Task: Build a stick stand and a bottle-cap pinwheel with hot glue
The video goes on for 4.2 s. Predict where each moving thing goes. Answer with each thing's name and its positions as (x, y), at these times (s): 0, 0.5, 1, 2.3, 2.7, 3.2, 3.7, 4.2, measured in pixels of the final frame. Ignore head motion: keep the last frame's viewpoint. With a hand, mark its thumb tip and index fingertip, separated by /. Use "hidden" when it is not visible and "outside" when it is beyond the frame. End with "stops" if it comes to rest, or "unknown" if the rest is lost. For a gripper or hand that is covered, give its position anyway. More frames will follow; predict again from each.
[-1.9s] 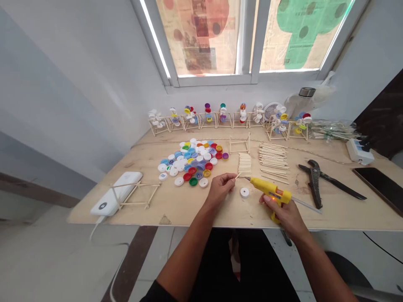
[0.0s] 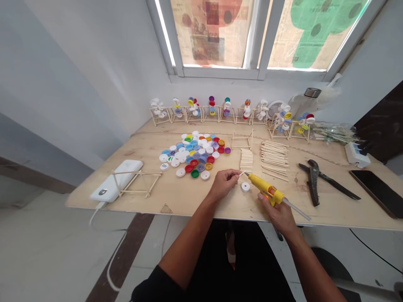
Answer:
yellow hot glue gun: (266, 188) (266, 188) (266, 187) (267, 187) (267, 187) (266, 187) (271, 185) (275, 185)
right hand: (259, 195)/(259, 194) (259, 194)/(260, 194) (259, 194)/(259, 192) (260, 192)/(261, 192) (260, 193)/(260, 193) (259, 193)/(260, 194) (262, 190)/(263, 188) (265, 189)/(265, 193)

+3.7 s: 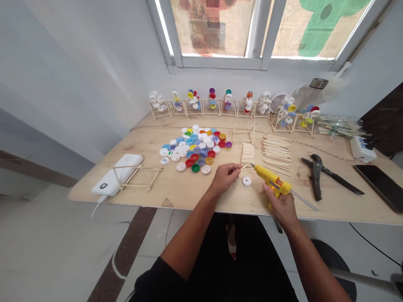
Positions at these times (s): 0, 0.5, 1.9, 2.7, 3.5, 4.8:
short wooden stick: (242, 168) (240, 171) (240, 181) (241, 181) (242, 181) hidden
left hand: (241, 172)/(245, 170) (237, 176)/(241, 175) (236, 183)/(239, 183) (236, 184)/(240, 184) (237, 186)/(241, 181) (242, 190)/(249, 183)

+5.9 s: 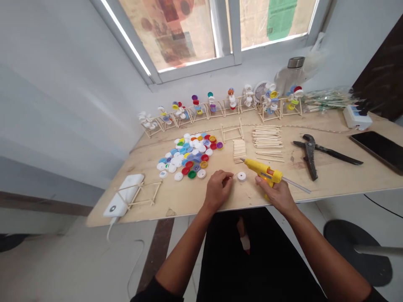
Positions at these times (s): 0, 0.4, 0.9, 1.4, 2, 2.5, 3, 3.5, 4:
yellow hot glue gun: (263, 170) (261, 185) (256, 186) (256, 184) (254, 186) (264, 182) (273, 176) stops
right hand: (257, 178)/(255, 175) (255, 193)/(261, 197) (252, 193)/(258, 197) (252, 192)/(260, 197) (251, 192)/(259, 197) (256, 190)/(260, 189) (263, 181)/(268, 185) (263, 183)/(264, 181) (263, 183)/(264, 181)

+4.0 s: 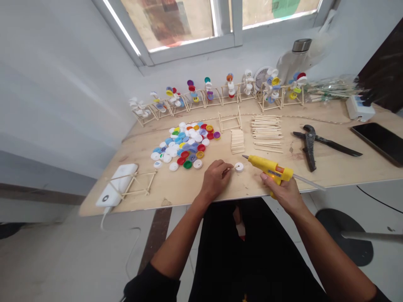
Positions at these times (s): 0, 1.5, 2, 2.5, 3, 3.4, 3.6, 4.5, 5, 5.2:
short wooden stick: (233, 168) (233, 168) (233, 168) hidden hidden hidden hidden (237, 179) (244, 174) (243, 172)
left hand: (229, 172)/(233, 170) (230, 172)/(234, 170) (230, 171)/(234, 170) (233, 175)/(239, 167) (233, 176)/(239, 168) (234, 175)/(238, 168) (233, 175)/(237, 166) (231, 172)/(237, 162) (235, 176)/(236, 170) (235, 178)/(234, 169)

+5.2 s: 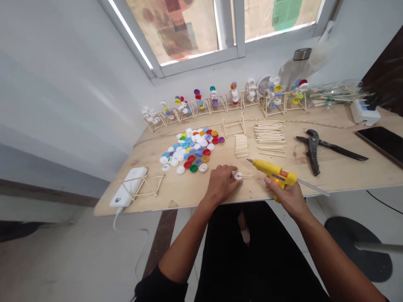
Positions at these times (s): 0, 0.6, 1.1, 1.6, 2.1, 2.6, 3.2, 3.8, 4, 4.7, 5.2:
yellow hot glue gun: (275, 172) (275, 172) (275, 172) (274, 172) (286, 169) (295, 167) (293, 168) (284, 170) (282, 171) stops
short wooden stick: hidden hidden hidden hidden (242, 157) (243, 157) (231, 162) (231, 175) stops
left hand: (239, 181)/(238, 173) (238, 181)/(237, 174) (209, 175)/(211, 169) (201, 172)/(202, 171) (232, 162)/(235, 163) (239, 158)/(239, 160) (226, 167)/(228, 167) (227, 178)/(233, 176) stops
right hand: (265, 177)/(265, 177) (264, 177)/(266, 177) (264, 177)/(267, 179) (264, 178)/(264, 175) (276, 174)/(275, 180) (283, 172)/(280, 178) (280, 173)/(279, 178) (273, 177)/(274, 180) (271, 178)/(273, 179) (271, 181)/(272, 182) (271, 181)/(272, 182)

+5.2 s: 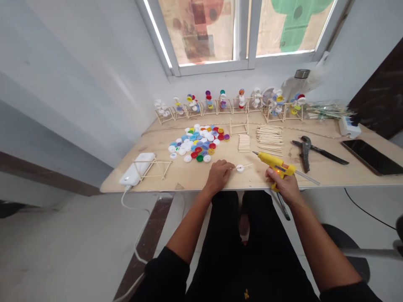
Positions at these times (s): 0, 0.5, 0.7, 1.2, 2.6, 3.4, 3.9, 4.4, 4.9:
yellow hot glue gun: (276, 164) (276, 165) (276, 165) (277, 166) (270, 169) (259, 178) (254, 182) stops
right hand: (268, 169)/(268, 173) (266, 170)/(266, 174) (266, 170)/(266, 175) (266, 170)/(267, 174) (260, 173)/(263, 174) (253, 183)/(255, 184) (250, 185)/(255, 190) stops

